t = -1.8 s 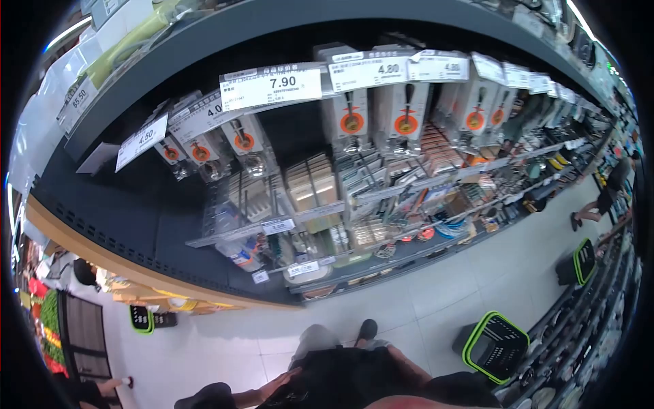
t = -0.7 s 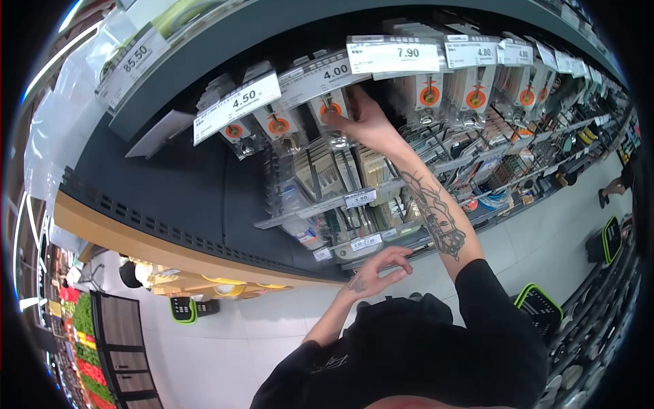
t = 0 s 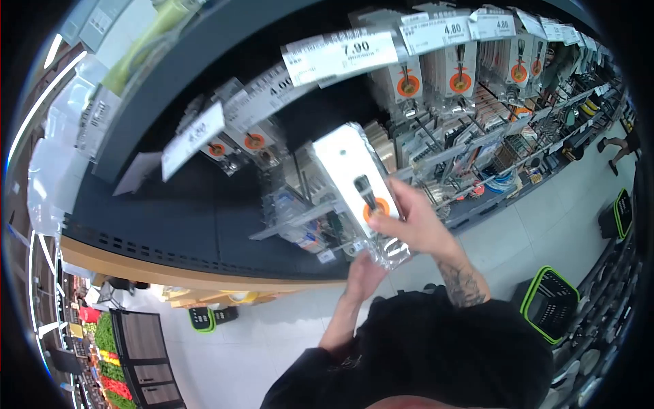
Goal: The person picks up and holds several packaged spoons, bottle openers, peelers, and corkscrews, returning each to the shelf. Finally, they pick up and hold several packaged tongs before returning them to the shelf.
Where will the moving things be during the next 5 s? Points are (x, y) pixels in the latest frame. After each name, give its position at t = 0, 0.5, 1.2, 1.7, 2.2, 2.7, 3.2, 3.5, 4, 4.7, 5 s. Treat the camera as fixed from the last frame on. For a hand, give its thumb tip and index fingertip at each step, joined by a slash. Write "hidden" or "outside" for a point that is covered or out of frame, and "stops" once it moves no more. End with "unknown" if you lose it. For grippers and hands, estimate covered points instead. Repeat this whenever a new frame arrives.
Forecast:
packaged spoon on white and orange card: (369, 196) (413, 212) (417, 218) (419, 218) (422, 219) (418, 224) (432, 222) (443, 219) (462, 209) (397, 186) (353, 180)
packaged spoon on white and orange card: hidden hidden hidden (398, 206) (401, 211) (396, 220) (409, 220) (411, 218) (419, 206) (360, 191) (345, 208)
packaged spoon on white and orange card: hidden hidden hidden hidden (382, 211) (379, 223) (390, 223) (395, 221) (401, 205) (338, 205) (326, 214)
packaged spoon on white and orange card: hidden (386, 219) (381, 216) (374, 218) (366, 218) (363, 226) (374, 226) (380, 225) (386, 215) (326, 220) (312, 229)
left hand: (357, 260)/(387, 234) (404, 248)/(403, 229) (378, 235)/(389, 230) (384, 241)/(387, 229) (388, 246)/(392, 234) (405, 257)/(398, 234) (422, 253)/(413, 233) (432, 248)/(417, 230) (437, 233)/(419, 216) (390, 215)/(366, 204) (362, 231)/(347, 217)
right hand: (368, 221)/(366, 192) (411, 231)/(419, 219) (408, 231)/(406, 220) (411, 229)/(409, 220) (414, 231)/(413, 219) (412, 238)/(410, 223) (440, 228)/(441, 221) (449, 230)/(449, 235) (468, 217)/(470, 221) (407, 198)/(405, 201) (372, 180)/(371, 186)

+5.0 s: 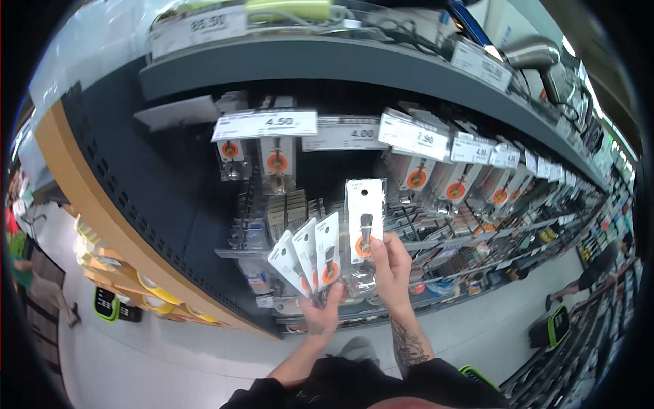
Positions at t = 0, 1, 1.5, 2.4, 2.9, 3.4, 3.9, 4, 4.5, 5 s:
packaged spoon on white and orange card: (365, 235) (344, 199) (337, 190) (312, 180) (298, 174) stops
packaged spoon on white and orange card: (329, 260) (284, 214) (269, 219) (304, 235) (320, 254) (337, 251) (326, 263) (323, 261) (323, 252) (326, 194)
packaged spoon on white and orange card: (309, 259) (262, 190) (259, 192) (286, 222) (303, 244) (299, 246) (298, 253) (292, 251) (300, 244) (293, 250)
packaged spoon on white and orange card: (290, 267) (238, 194) (234, 196) (265, 226) (277, 248) (268, 252) (263, 264) (258, 265) (269, 256) (262, 251)
left hand: (338, 285)/(327, 268) (282, 236)/(315, 218) (272, 237)/(314, 220) (292, 255)/(323, 251) (300, 269)/(320, 263) (297, 271)/(298, 256) (320, 275)/(302, 256) (315, 275)/(298, 257) (310, 269)/(296, 253) (300, 272)/(305, 264)
right hand: (375, 242)/(369, 247) (367, 198)/(359, 203) (362, 187)/(354, 195) (359, 209)/(360, 197) (342, 247)/(340, 247) (363, 247)/(363, 247) (350, 255)/(349, 255) (349, 259)/(345, 258) (341, 260)/(334, 262) (349, 190)/(343, 195)

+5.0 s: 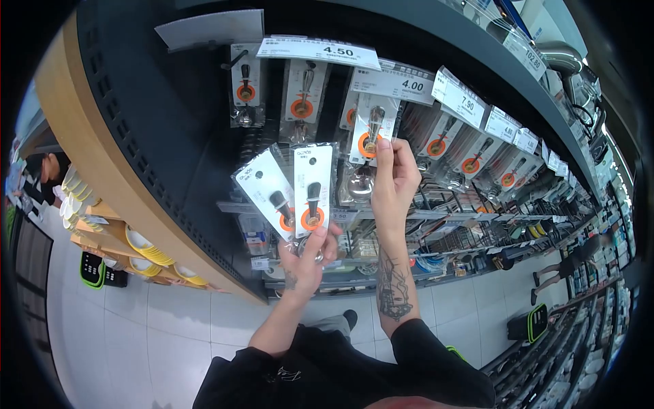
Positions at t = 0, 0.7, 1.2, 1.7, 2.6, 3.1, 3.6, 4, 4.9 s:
packaged spoon on white and orange card: (370, 141) (369, 149) (390, 160) (390, 134) (362, 117) (362, 117) (362, 117) (362, 117) hidden
packaged spoon on white and orange card: (313, 203) (314, 201) (352, 149) (349, 142) (351, 208) (351, 211) (357, 211) (376, 169) (362, 122)
packaged spoon on white and orange card: (278, 202) (278, 197) (302, 129) (294, 117) (307, 199) (300, 205) (307, 207) (294, 205) (315, 208)
left hand: (320, 229)/(324, 220) (303, 223)/(329, 223) (329, 172)/(362, 173) (318, 155)/(368, 176) (324, 218)/(342, 218) (326, 223)/(341, 220) (332, 225)/(347, 220) (316, 225)/(328, 218) (312, 228)/(344, 225)
right hand: (384, 143)/(375, 148) (382, 151)/(374, 163) (391, 167)/(382, 173) (387, 138)/(377, 147) (363, 208)/(362, 199) (363, 214)/(359, 211) (368, 214)/(365, 218) (388, 159)/(387, 164) (389, 146)/(392, 140)

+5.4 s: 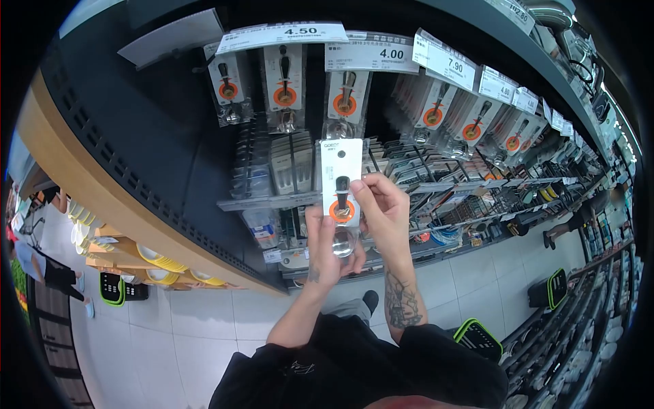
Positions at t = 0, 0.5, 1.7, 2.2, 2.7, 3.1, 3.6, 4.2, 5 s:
packaged spoon on white and orange card: (342, 197) (351, 181) (344, 102) (344, 102) (344, 102) (344, 102) hidden hidden hidden
left hand: (325, 216)/(336, 211) (336, 207)/(344, 203) (340, 132)/(331, 125) (402, 265)/(403, 261) (393, 330)/(385, 330) (403, 331)/(394, 331) (463, 285)/(459, 287) (520, 244)/(518, 246) (562, 153)/(557, 139)
right hand: (355, 186)/(350, 189) (365, 168)/(362, 171) (395, 127)/(402, 113) (411, 318)/(411, 317) (410, 392)/(405, 397) (438, 369)/(435, 373) (474, 352)/(472, 354) (525, 273)/(523, 275) (568, 155)/(565, 142)

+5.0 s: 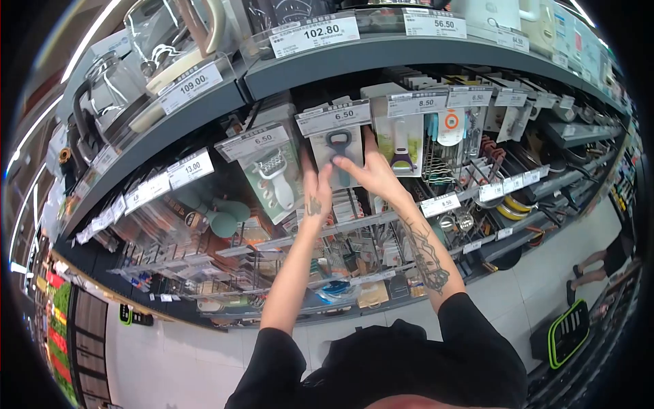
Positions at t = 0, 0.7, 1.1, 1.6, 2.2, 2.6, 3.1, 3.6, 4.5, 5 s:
packaged blue peeler: (339, 155) (356, 189) (357, 249) (357, 250) (351, 259) (345, 261) (339, 258) (338, 261) (319, 264) (314, 266)
packaged blue peeler: hidden hidden hidden (400, 232) (400, 234) (410, 240) (406, 231) (394, 219) (359, 177) (360, 185)
packaged blue peeler: hidden hidden hidden (383, 244) (382, 249) (379, 249) (374, 246) (372, 260) (353, 253) (349, 253)
packaged blue peeler: hidden hidden hidden (371, 249) (367, 256) (365, 260) (365, 262) (359, 264) (338, 263) (334, 263)
left hand: (327, 165)/(306, 144) (346, 193)/(334, 169) (347, 251)/(368, 241) (351, 249)/(373, 243) (344, 258)/(365, 249) (338, 263)/(355, 256) (329, 261)/(340, 247) (333, 263)/(346, 257) (310, 271)/(328, 263) (308, 274)/(324, 263)
right hand: (337, 163)/(360, 125) (359, 180)/(373, 152) (380, 256)/(390, 217) (402, 262)/(401, 253) (407, 264)/(409, 253) (418, 259)/(421, 244) (418, 270)/(427, 243) (410, 253)/(420, 234) (369, 198)/(373, 176) (373, 207)/(376, 186)

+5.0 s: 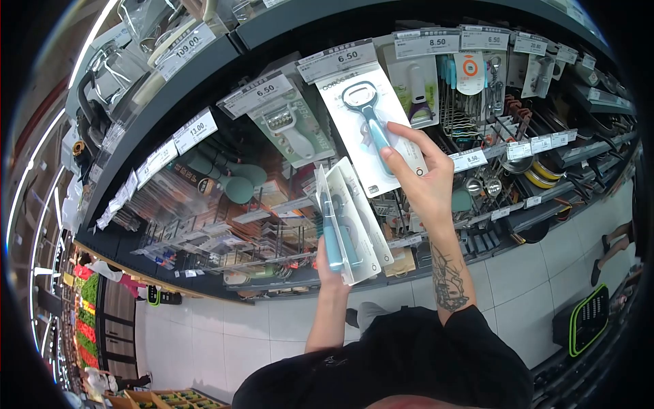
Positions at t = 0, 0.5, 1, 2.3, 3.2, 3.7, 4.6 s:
packaged blue peeler: (331, 227) (329, 228) (331, 225) (340, 222) (343, 223) (350, 221) (354, 220)
packaged blue peeler: (370, 128) (367, 125) (362, 109) (342, 84) hidden hidden hidden
packaged blue peeler: (368, 212) (367, 214) (368, 212) (384, 142) (363, 118) (349, 106) (349, 106)
packaged blue peeler: (352, 222) (350, 224) (351, 223) (366, 225) (370, 222) (384, 226) (372, 159)
left hand: (324, 235)/(341, 222) (322, 235)/(338, 223) (323, 235)/(339, 222) (330, 227)/(354, 207) (333, 229)/(354, 207) (328, 224)/(352, 205) (335, 225)/(340, 205)
right hand: (387, 153)/(390, 131) (380, 150)/(386, 126) (375, 135)/(379, 116) (418, 173)/(411, 172) (399, 150)/(397, 139) (405, 207)/(404, 206) (408, 188)/(401, 189)

